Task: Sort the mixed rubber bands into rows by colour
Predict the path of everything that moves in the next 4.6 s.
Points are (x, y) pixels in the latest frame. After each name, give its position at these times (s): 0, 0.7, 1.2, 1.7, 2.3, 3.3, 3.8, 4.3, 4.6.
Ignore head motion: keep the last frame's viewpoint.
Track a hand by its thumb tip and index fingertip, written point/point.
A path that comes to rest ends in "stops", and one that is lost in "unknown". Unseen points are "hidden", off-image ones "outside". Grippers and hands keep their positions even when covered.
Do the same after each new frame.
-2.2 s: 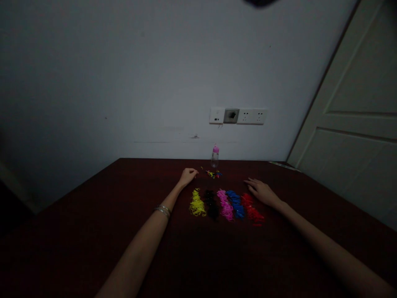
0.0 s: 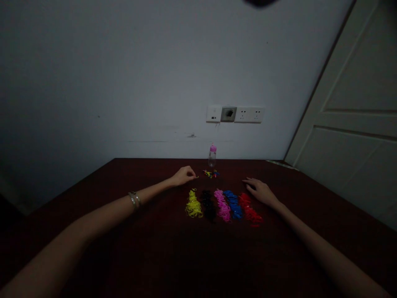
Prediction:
black rubber band: hidden hidden hidden hidden hidden (217, 170) (216, 170) (214, 169) (204, 181)
left hand: (195, 177)/(195, 178) (187, 172)/(187, 174) (178, 164)/(180, 168) (176, 164)/(179, 168) (178, 165)/(180, 169) stops
right hand: (247, 186)/(243, 181) (247, 186)/(243, 181) (246, 185)/(242, 180) (246, 186)/(243, 181) (224, 172)/(220, 171) (218, 169)/(219, 171) (217, 171)/(216, 171) (215, 168)/(215, 170) (206, 179)/(205, 181)

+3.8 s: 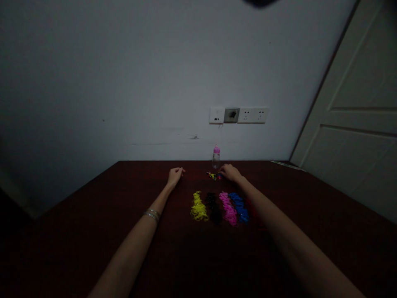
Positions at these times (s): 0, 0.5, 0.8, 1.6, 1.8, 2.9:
black rubber band: (220, 171) (217, 171) (207, 183) hidden hidden hidden
left hand: (183, 168)/(185, 172) (183, 168)/(185, 172) (183, 168)/(185, 172) (183, 170)/(186, 173) (183, 170)/(185, 174) (208, 174)/(206, 174)
right hand: (221, 172)/(220, 172) (218, 170)/(219, 171) (210, 181)/(209, 183) (242, 181)/(238, 180) (247, 182)/(244, 179) (247, 183)/(244, 179)

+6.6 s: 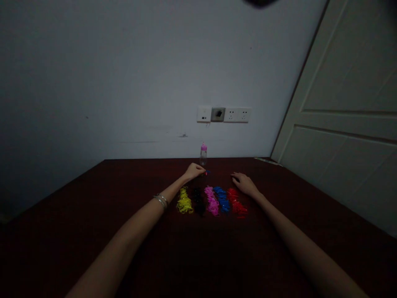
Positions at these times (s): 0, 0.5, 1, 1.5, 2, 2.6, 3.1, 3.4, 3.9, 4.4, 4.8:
blue rubber band: (207, 172) (207, 172) (207, 172) (207, 172) (208, 171) (215, 173) (214, 184) (215, 185) hidden hidden hidden
left hand: (204, 171)/(205, 172) (177, 164)/(178, 170) (177, 166)/(177, 170) (176, 165)/(177, 169) (175, 162)/(176, 168) (175, 162)/(176, 168) (175, 163)/(176, 168) (175, 163)/(176, 169) (184, 170)/(183, 172) (189, 177)/(189, 176) (187, 177)/(188, 177)
right hand: (233, 179)/(231, 175) (233, 179)/(231, 176) (234, 179)/(231, 176) (220, 174)/(218, 172) (211, 172)/(208, 166) (221, 177)/(213, 172) (219, 184)/(214, 186) (217, 183)/(215, 188) (220, 179)/(217, 182) (240, 174)/(236, 176) (240, 174)/(237, 176)

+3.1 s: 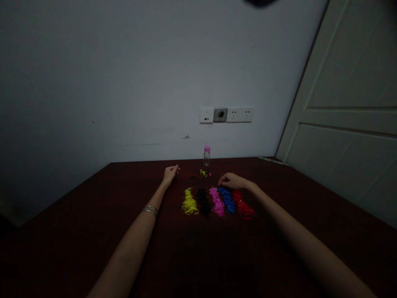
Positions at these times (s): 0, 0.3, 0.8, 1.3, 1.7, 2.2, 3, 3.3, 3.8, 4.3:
left hand: (179, 165)/(180, 170) (179, 165)/(180, 170) (188, 172)/(188, 174) (193, 178)/(193, 177) (191, 178)/(192, 178) (195, 179)/(197, 180) (196, 173)/(195, 177) (187, 168)/(188, 174) stops
right hand: (224, 185)/(219, 187) (222, 184)/(220, 189) (224, 179)/(222, 183) (244, 174)/(241, 176) (245, 174)/(242, 177) (245, 175)/(242, 177) (244, 175)/(241, 177) (244, 177)/(240, 176) (219, 175)/(216, 174) (214, 174)/(212, 175)

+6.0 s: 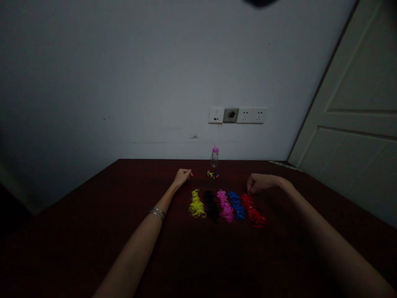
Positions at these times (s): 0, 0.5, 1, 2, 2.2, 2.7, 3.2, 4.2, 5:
red rubber band: (248, 192) (244, 194) (241, 198) (243, 198) (243, 198) hidden hidden hidden hidden
black rubber band: hidden hidden hidden hidden hidden hidden hidden (205, 173) (204, 188)
left hand: (191, 169)/(193, 177) (191, 170)/(193, 177) (192, 170)/(193, 177) (191, 170)/(192, 177) (192, 170)/(192, 177) (192, 169)/(193, 175) (202, 177)/(202, 176) (203, 172)/(204, 173) (200, 187)/(203, 189)
right hand: (252, 193)/(251, 195) (250, 192)/(244, 195) (248, 195)/(241, 200) (247, 196)/(243, 202) (246, 194)/(243, 201) (253, 181)/(250, 176) stops

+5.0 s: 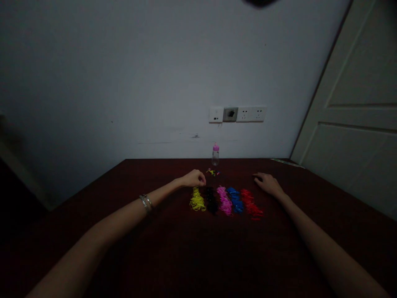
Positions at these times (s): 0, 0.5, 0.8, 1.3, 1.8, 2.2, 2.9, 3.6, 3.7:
black rubber band: (205, 185) (206, 187) (207, 195) (210, 194) hidden hidden hidden hidden hidden
left hand: (202, 184)/(205, 186) (203, 187)/(206, 188) (206, 196)/(206, 194) (208, 195)/(209, 194) (200, 169)/(198, 174) (191, 166)/(192, 172) (192, 169)/(193, 174) stops
right hand: (255, 179)/(253, 175) (255, 179)/(253, 175) (255, 179)/(253, 175) (256, 179)/(254, 175) (257, 178)/(254, 176) (250, 174)/(245, 171) (222, 172)/(219, 173) (224, 175)/(223, 177) (225, 179)/(223, 181)

